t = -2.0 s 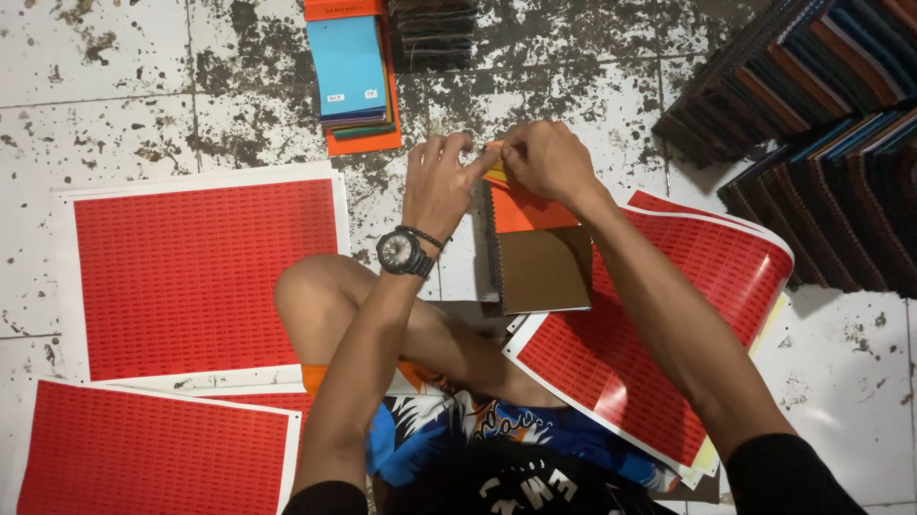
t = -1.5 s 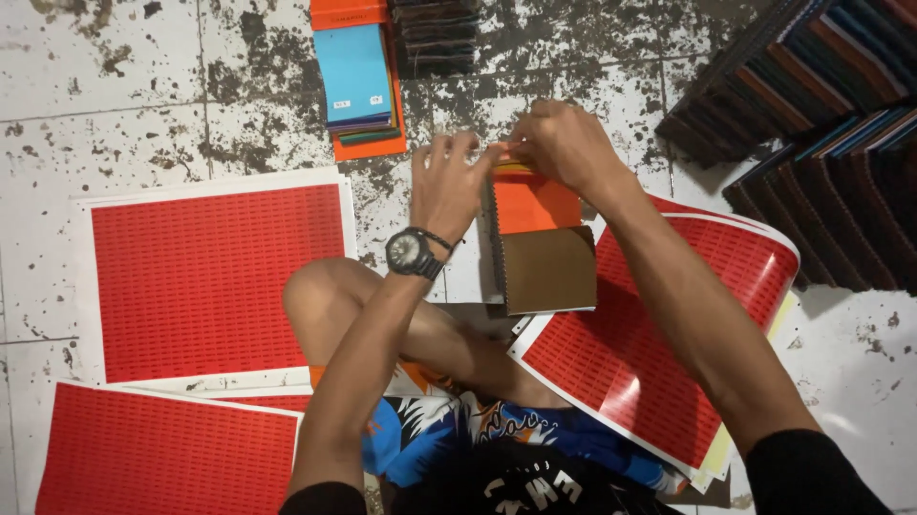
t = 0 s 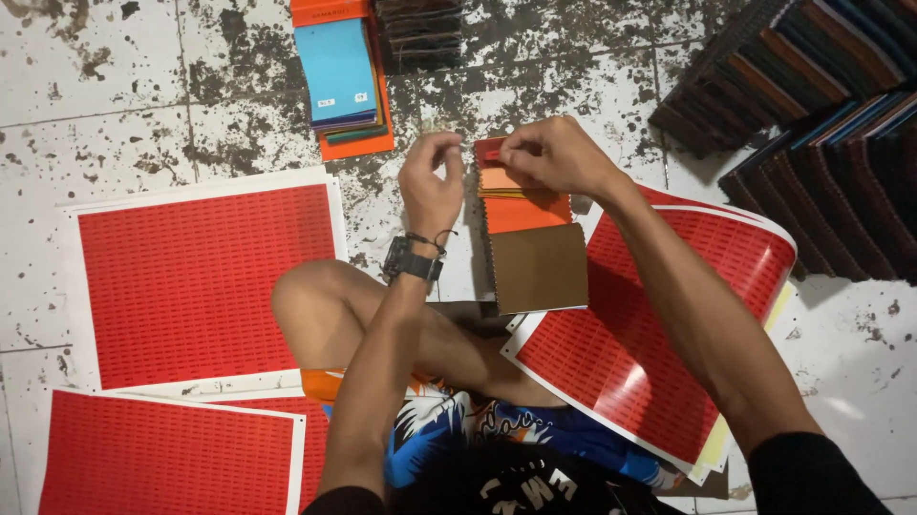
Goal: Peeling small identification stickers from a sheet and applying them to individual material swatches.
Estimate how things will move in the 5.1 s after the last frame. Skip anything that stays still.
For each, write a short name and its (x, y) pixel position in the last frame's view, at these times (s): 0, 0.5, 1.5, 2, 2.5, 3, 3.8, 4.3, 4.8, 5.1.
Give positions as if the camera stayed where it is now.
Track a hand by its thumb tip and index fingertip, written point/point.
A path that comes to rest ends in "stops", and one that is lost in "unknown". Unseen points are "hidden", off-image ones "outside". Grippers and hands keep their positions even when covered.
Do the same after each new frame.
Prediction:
fabric swatch book: (534, 230) (534, 230) (530, 230) (533, 227) (530, 230) (532, 224) (505, 217) stops
left hand: (451, 145)/(460, 137) (465, 171)/(479, 159) (456, 175)/(466, 152) (456, 173)/(477, 150) (451, 178)/(483, 158) (486, 189)/(490, 158) (730, 331)/(756, 334) (737, 343)/(765, 321) (718, 349)/(760, 323) (719, 353)/(757, 324)
right hand: (506, 170)/(501, 167) (498, 161)/(493, 158) (516, 159)/(528, 159) (514, 156)/(521, 150) (538, 175)/(525, 165) (540, 314)/(543, 291) (788, 355)/(794, 337) (760, 342)/(764, 334) (747, 332)/(763, 335) (754, 333)/(759, 338)

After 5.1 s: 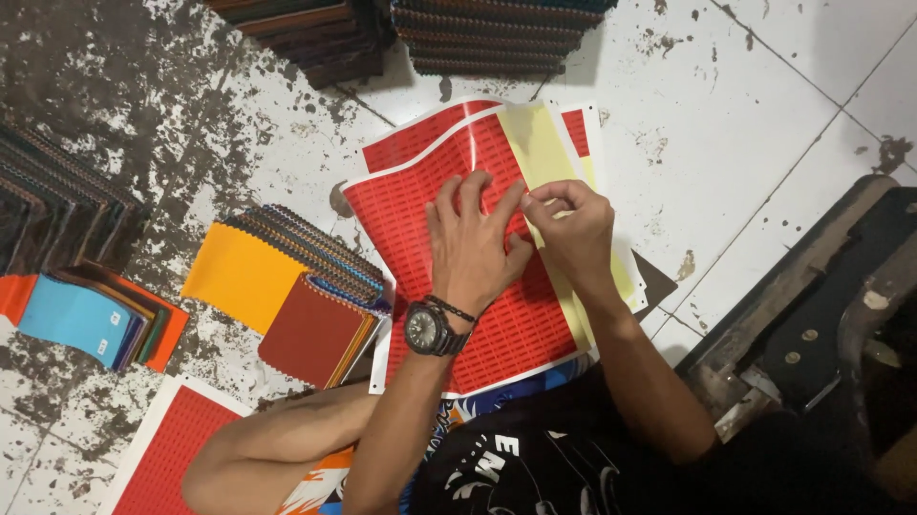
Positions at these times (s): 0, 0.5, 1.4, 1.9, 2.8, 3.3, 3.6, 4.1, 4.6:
small red sticker: (526, 195) (537, 175) hidden hidden hidden hidden hidden hidden hidden
left hand: (513, 245)/(519, 191) (513, 198)/(507, 194) (524, 215)/(529, 160) (509, 239)/(520, 184) (513, 211)/(465, 153) (511, 207)/(471, 150) (519, 189)/(456, 140) (512, 197)/(492, 140) (533, 192)/(472, 132)
right hand: (524, 200)/(535, 196) (548, 202)/(546, 176) (528, 196)/(536, 184) (517, 202)/(533, 197) (519, 196)/(531, 191) (534, 198)/(537, 180) (541, 202)/(540, 171) (513, 193)/(526, 186) (536, 201)/(530, 182)

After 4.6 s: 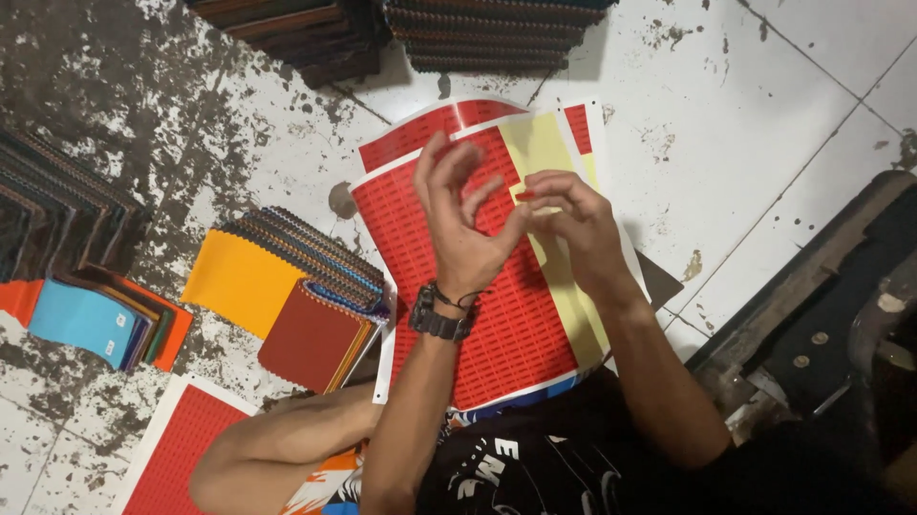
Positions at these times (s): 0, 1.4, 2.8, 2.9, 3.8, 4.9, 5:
small red sticker: hidden hidden (149, 409) (136, 416) (163, 382) hidden hidden
small red sticker: (524, 196) hidden (110, 382) (99, 395) (127, 374) hidden hidden
small red sticker: hidden hidden (184, 394) (169, 401) (204, 333) (201, 299) (200, 300)
left hand: (529, 202)/(466, 142) (516, 185)/(447, 126) (127, 415)/(182, 380) (104, 424)/(167, 382) (140, 393)/(179, 361) (212, 341)/(195, 307) (213, 338)/(191, 307)
right hand: (533, 211)/(528, 190) (540, 203)/(549, 207) (224, 348)/(211, 339) (197, 368)/(191, 362) (208, 331)/(209, 325) (210, 277)/(230, 286) (207, 279)/(233, 290)

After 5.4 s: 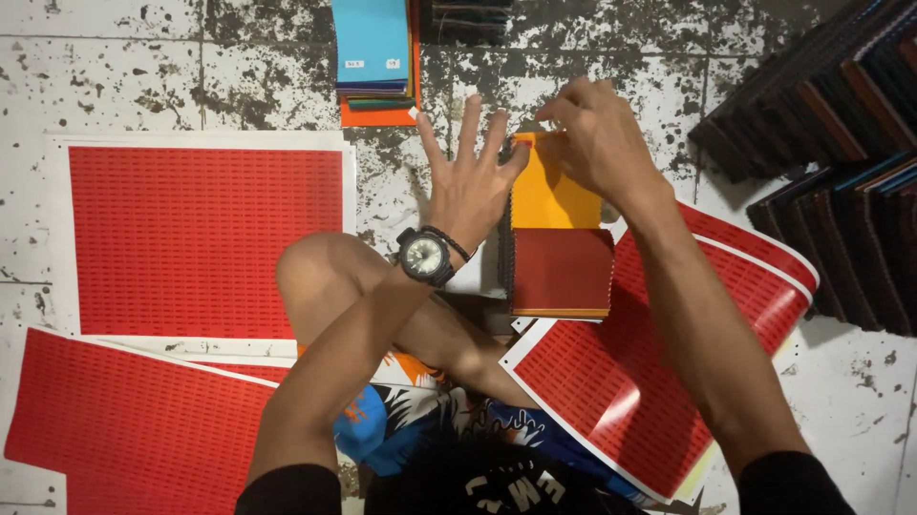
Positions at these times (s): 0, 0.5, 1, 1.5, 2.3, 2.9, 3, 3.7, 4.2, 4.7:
small red sticker: hidden hidden hidden hidden hidden hidden hidden (516, 163) (528, 142) (523, 143)
small red sticker: hidden hidden (524, 160) (533, 147) (525, 141) (525, 142) hidden hidden hidden hidden
left hand: (475, 175)/(521, 139) (483, 160)/(501, 111) (499, 162)/(510, 106) (487, 155)/(504, 121) (489, 152)/(512, 149) (482, 166)/(504, 143) (475, 171)/(500, 137) (488, 150)/(497, 97) (487, 144)/(502, 112) (488, 155)/(515, 152)
right hand: (545, 134)/(542, 112) (550, 153)/(554, 152) (542, 175)/(539, 169) (546, 151)/(543, 154) (535, 166)/(534, 162) (544, 144)/(545, 140) (546, 150)/(548, 141) (543, 168)/(539, 160) (543, 167)/(538, 168) (537, 157)/(533, 159)

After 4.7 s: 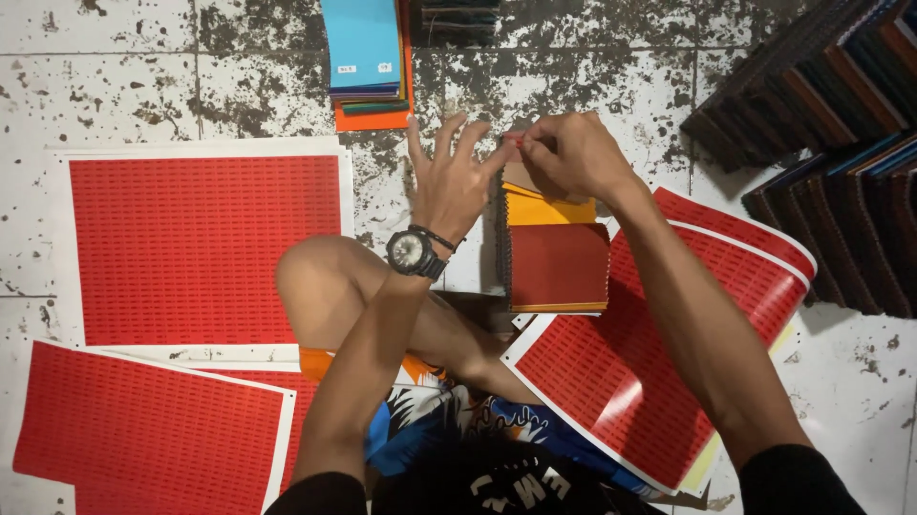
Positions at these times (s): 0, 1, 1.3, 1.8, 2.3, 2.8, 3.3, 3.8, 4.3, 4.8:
small red sticker: hidden (495, 143) (497, 142) hidden hidden hidden (497, 156) (531, 154) (520, 150) (515, 142)
small red sticker: hidden hidden (520, 160) (516, 142) (511, 137) (519, 138) hidden hidden hidden hidden
left hand: (481, 154)/(508, 150) (464, 130)/(468, 96) (488, 137)/(498, 100) (476, 158)/(496, 153) (495, 153)/(510, 150) (491, 159)/(510, 142) (497, 153)/(497, 113) (538, 140)/(518, 103) (488, 147)/(495, 140) (492, 166)/(508, 151)
right hand: (530, 155)/(526, 157) (542, 185)/(535, 179) (536, 159)/(529, 167) (531, 155)/(532, 156) (530, 161)/(528, 159) (531, 140)/(532, 130) (553, 180)/(552, 180) (547, 166)/(537, 164) (537, 161)/(532, 157) (530, 152)/(527, 150)

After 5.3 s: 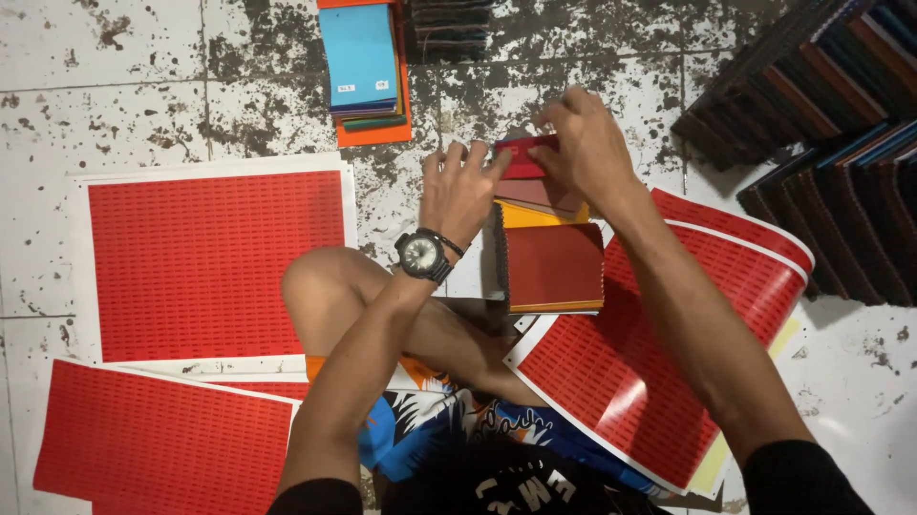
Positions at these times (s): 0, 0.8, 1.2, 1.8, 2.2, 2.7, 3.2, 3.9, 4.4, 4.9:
fabric swatch book: (550, 225) (550, 225) (548, 226) (547, 224) (543, 220) (541, 221) (516, 214) stops
red sticker sheet with exposed yellow backing: (655, 342) (655, 342) (655, 342) (655, 342) (655, 342) (655, 342) (655, 342) (647, 353) (637, 349) (649, 349)
left hand: (476, 175)/(503, 146) (485, 174)/(504, 148) (478, 174)/(501, 151) (507, 178)/(509, 159) (513, 196)/(488, 155) (535, 231)/(503, 183) (703, 283)/(719, 248) (752, 348)/(785, 318) (733, 346)/(782, 315) (784, 331)/(785, 302)
right hand: (533, 149)/(542, 118) (542, 200)/(532, 157) (538, 166)/(523, 140) (579, 284)/(566, 291) (560, 278)/(563, 264) (585, 234)/(595, 194) (756, 301)/(773, 281) (776, 349)/(784, 343) (773, 326)/(782, 328) (797, 344)/(798, 334)

